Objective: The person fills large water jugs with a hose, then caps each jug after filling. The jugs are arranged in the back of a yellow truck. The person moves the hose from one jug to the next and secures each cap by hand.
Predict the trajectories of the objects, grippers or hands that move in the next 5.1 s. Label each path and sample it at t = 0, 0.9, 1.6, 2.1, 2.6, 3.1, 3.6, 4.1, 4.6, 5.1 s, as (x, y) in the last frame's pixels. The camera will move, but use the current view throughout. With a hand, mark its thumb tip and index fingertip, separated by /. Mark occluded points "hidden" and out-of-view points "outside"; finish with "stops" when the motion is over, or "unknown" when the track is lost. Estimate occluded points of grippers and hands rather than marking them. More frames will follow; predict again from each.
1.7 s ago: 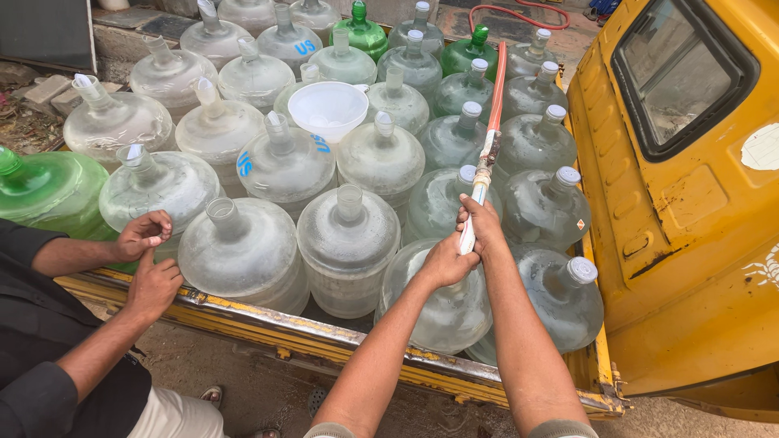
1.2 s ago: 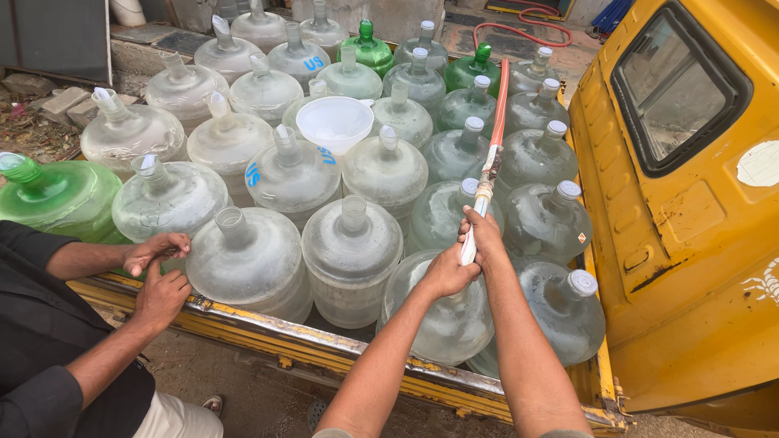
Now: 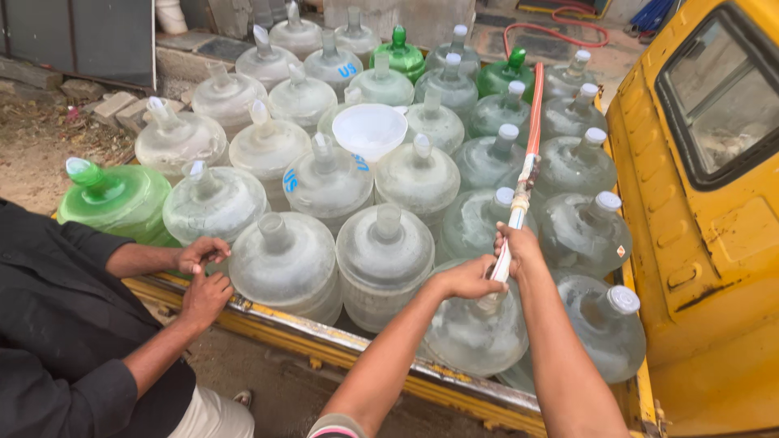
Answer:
white plastic funnel: (369, 129) (362, 109) (255, 154) (262, 160) stops
white jug cap: (421, 144) (421, 144) (421, 144) (421, 144) (428, 142) (453, 136) (442, 325) (455, 317) (464, 311) (498, 279)
left hand: (507, 281)/(506, 266) (357, 130)/(362, 132) (247, 181)/(256, 178) (348, 157)/(346, 143) (437, 140)/(426, 137) (446, 122)/(453, 124) (366, 270)/(373, 261) (254, 283)/(254, 277) (247, 285)/(248, 281) (345, 277)/(347, 268)
right hand: (495, 219)/(500, 223) (502, 232)/(511, 239) (503, 232)/(512, 239) (504, 234)/(512, 241) (504, 236)/(512, 243) (503, 234)/(511, 240) (502, 230)/(508, 236) (496, 229)/(501, 234) (504, 226)/(504, 232) (507, 230)/(505, 233)

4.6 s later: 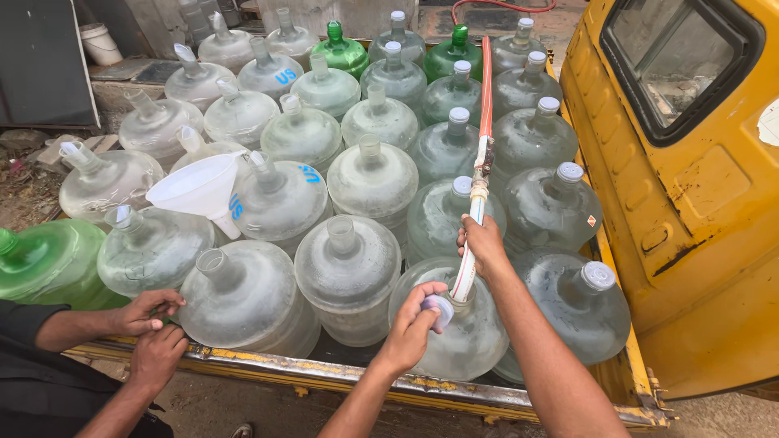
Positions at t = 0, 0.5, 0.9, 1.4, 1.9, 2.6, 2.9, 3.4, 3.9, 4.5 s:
white jug cap: (437, 311) (459, 276) (463, 280) (437, 280) hidden hidden hidden hidden hidden hidden
left hand: (194, 331)/(194, 327) (295, 305)/(297, 294) (468, 281)/(459, 274) (453, 265)/(444, 274) (465, 269)/(459, 250) (483, 276)/(471, 267) (483, 274)/(472, 263) (484, 278)/(471, 267) (484, 275)/(472, 264) (483, 276)/(471, 260)
right hand: (464, 215)/(465, 222) (468, 219)/(467, 222) (468, 196)/(464, 202) (462, 199)/(469, 205) (466, 199)/(470, 205) (462, 199)/(466, 205) (464, 198)/(467, 207) (463, 201)/(468, 210) (465, 206)/(468, 210) (456, 213)/(467, 215)

